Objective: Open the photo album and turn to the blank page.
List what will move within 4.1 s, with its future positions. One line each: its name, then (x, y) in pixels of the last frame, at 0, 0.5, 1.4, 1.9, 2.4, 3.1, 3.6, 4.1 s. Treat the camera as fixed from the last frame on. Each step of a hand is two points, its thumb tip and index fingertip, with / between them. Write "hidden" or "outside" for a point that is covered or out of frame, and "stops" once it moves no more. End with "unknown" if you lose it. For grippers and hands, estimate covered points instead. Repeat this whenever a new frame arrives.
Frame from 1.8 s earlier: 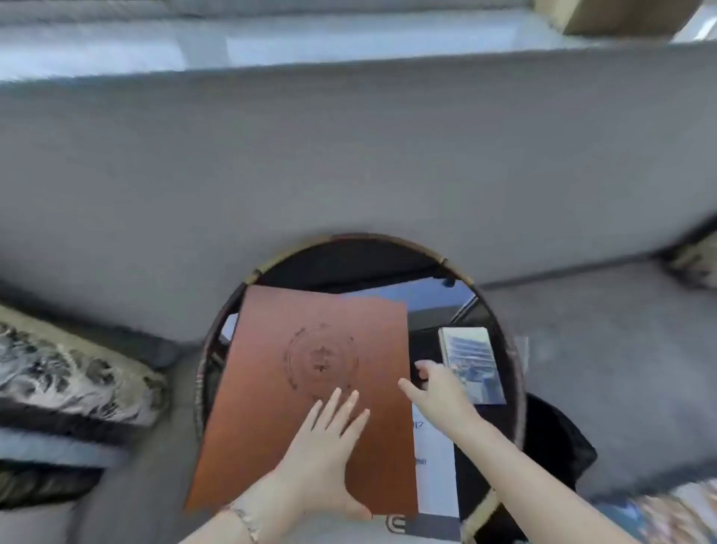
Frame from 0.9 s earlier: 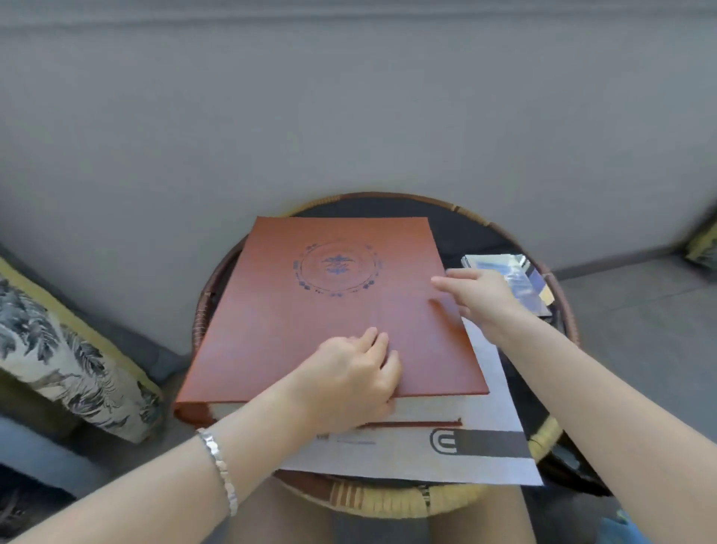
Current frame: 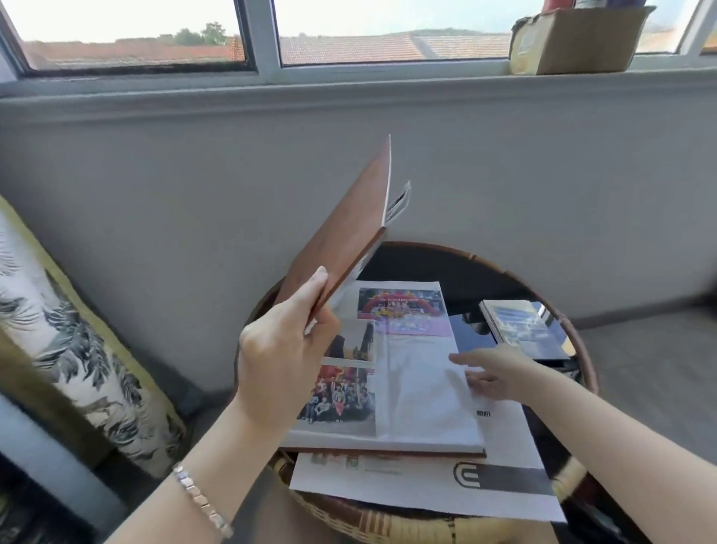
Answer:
brown photo album with clear sleeves: (353, 359) (316, 317) (325, 354) (338, 344) (317, 340) (326, 342) (337, 342) (336, 333)
left hand: (329, 292)/(322, 274) (168, 257)/(181, 300) (427, 415)/(422, 352) (392, 348)/(392, 375) (313, 309)/(333, 350) (371, 378)/(369, 332) (378, 361)/(360, 349) (414, 373)/(393, 313)
right hand: (444, 362)/(464, 360) (479, 299)/(484, 304) (488, 345)/(488, 351) (531, 312)/(520, 348) (311, 306)/(372, 239) (447, 320)/(438, 320) (491, 386)/(491, 375) (454, 291)/(450, 298)

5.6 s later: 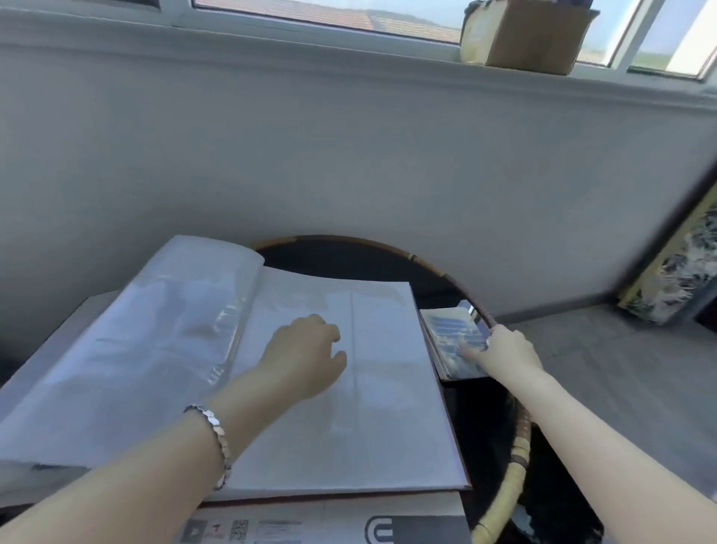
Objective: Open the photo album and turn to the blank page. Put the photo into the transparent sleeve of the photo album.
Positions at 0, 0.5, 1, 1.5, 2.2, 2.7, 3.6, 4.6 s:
bluish photo of a building: (456, 341) (468, 330) (401, 312) (368, 298) (310, 317) (337, 327) (365, 331) (385, 332)
left hand: (343, 344)/(338, 327) (295, 296)/(279, 296) (329, 305)/(311, 280) (350, 265)/(349, 284) (295, 303)/(295, 301) (327, 310)/(327, 311) (344, 332)/(354, 321) (367, 316)/(361, 295)
right hand: (458, 346)/(487, 342) (477, 335)/(486, 353) (415, 319)/(409, 326) (379, 306)/(372, 314) (357, 338)/(373, 353) (371, 331)/(375, 340) (373, 356)/(373, 329) (377, 364)/(377, 332)

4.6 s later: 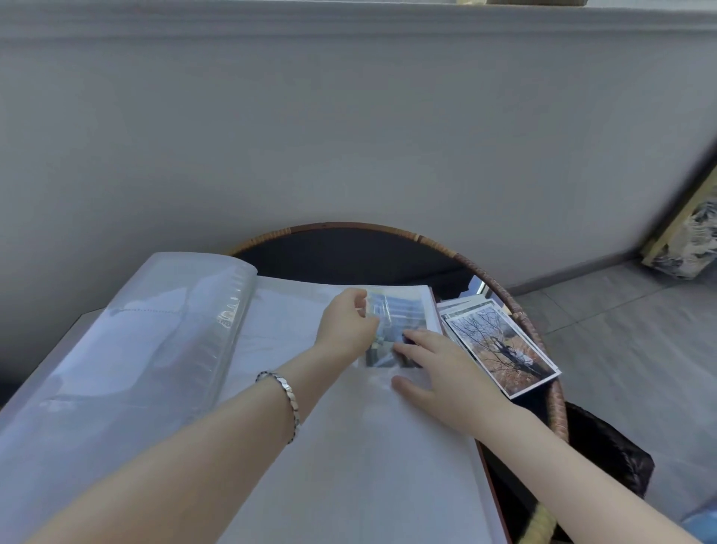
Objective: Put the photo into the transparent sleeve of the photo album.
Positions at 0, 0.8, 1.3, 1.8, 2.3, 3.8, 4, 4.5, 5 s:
photo of a person by a bare autumn tree: (501, 348) (492, 343) (352, 339) (298, 416) (326, 423) (360, 460) (354, 469) (380, 469) (403, 468)
left hand: (373, 314)/(365, 290) (362, 326)/(372, 318) (365, 357)/(392, 352) (294, 381)/(288, 376) (311, 390)/(305, 390) (334, 463)/(319, 443) (330, 470)/(311, 446) (358, 435)/(347, 385) (370, 422)/(352, 371)
right hand: (388, 370)/(385, 332) (485, 352)/(494, 365) (368, 370)/(364, 372) (388, 434)/(400, 371) (384, 449)/(386, 384) (375, 477)/(371, 428) (375, 481)/(371, 422) (381, 484)/(369, 429) (385, 485)/(373, 423)

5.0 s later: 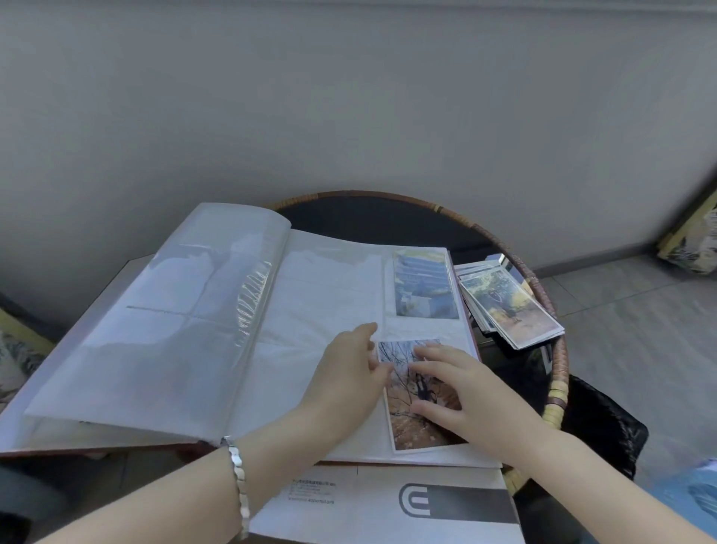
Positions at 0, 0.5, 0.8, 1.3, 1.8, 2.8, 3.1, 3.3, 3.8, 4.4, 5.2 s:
brown photo album with clear sleeves: (257, 333) (257, 333) (257, 333) (257, 333) (257, 333) (269, 341) (283, 339) (290, 345) (288, 341) (312, 321) (312, 322)
photo of a person by a bare autumn tree: (420, 395) (432, 393) (439, 393) (434, 384) stops
photo of a woman in a dark dress under trees: (511, 306) (511, 306) (511, 306) (505, 306) (509, 285) (297, 277) (275, 267) (290, 291) (295, 293) (275, 255) (247, 237)
left hand: (393, 352)/(378, 310) (391, 360)/(392, 335) (395, 354)/(395, 325) (409, 350)/(402, 321) (406, 343)/(406, 325) (186, 251)/(181, 254) (223, 241)/(219, 254) (215, 252)/(230, 233) (186, 239)/(166, 221) (162, 239)/(166, 240) (164, 242)/(163, 246)
right hand: (405, 402)/(396, 354) (408, 401)/(399, 359) (419, 378)/(408, 351) (495, 300)/(526, 287) (506, 259)/(511, 264) (306, 256)/(303, 269) (285, 236)/(274, 257) (294, 255)/(293, 275) (299, 258)/(308, 275) (291, 231)/(301, 233) (277, 248)/(271, 245)

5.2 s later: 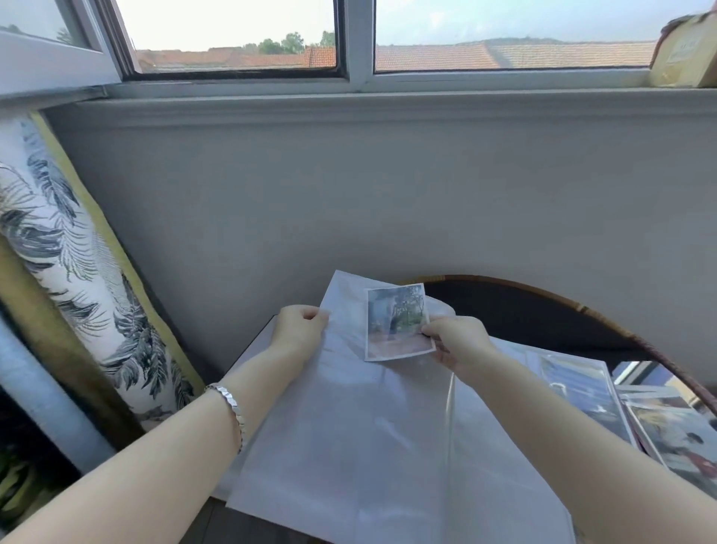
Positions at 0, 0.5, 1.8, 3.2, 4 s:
brown photo album with clear sleeves: (448, 421) (440, 420) (436, 427) (398, 429) (398, 429)
photo of a woman in a dark dress under trees: (398, 322) (373, 322) (333, 313) hidden hidden
photo of two people in red and white: (676, 437) (676, 437) (676, 437) (709, 457) (564, 404)
left hand: (324, 315)/(325, 319) (313, 311)/(321, 314) (331, 343)/(322, 294) (418, 391)/(421, 372) (512, 388)/(489, 360)
right hand: (423, 337)/(416, 332) (393, 328)/(395, 328) (365, 338)/(365, 326) (706, 474)/(686, 474) (589, 416)/(587, 372)

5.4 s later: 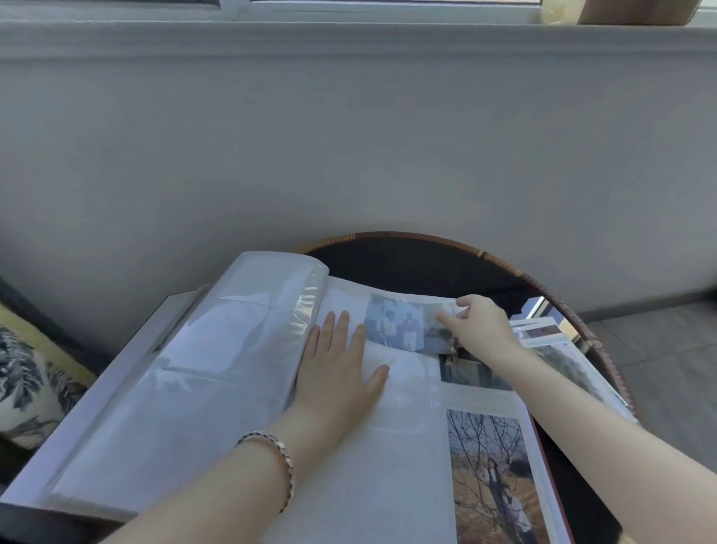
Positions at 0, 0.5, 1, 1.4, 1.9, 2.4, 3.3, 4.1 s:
photo of two people in red and white: (410, 326) (372, 319) (363, 318) (367, 331) stops
photo of a green bush and lawn: (577, 372) (577, 372) (577, 372) (565, 388) (562, 382) (441, 353) (455, 407) (486, 405)
left hand: (382, 353)/(359, 307) (382, 354)/(354, 305) (382, 356)/(360, 309) (383, 357)/(377, 320) (382, 354)/(375, 325) (398, 339)/(392, 320) (383, 407)/(346, 342) (384, 405)/(346, 342)
right hand: (439, 309)/(449, 302) (414, 323)/(416, 313) (422, 328)/(422, 311) (532, 371)/(551, 370) (575, 401)/(580, 403) (473, 381)/(479, 327) (489, 403)/(487, 382) (518, 406)/(515, 379)

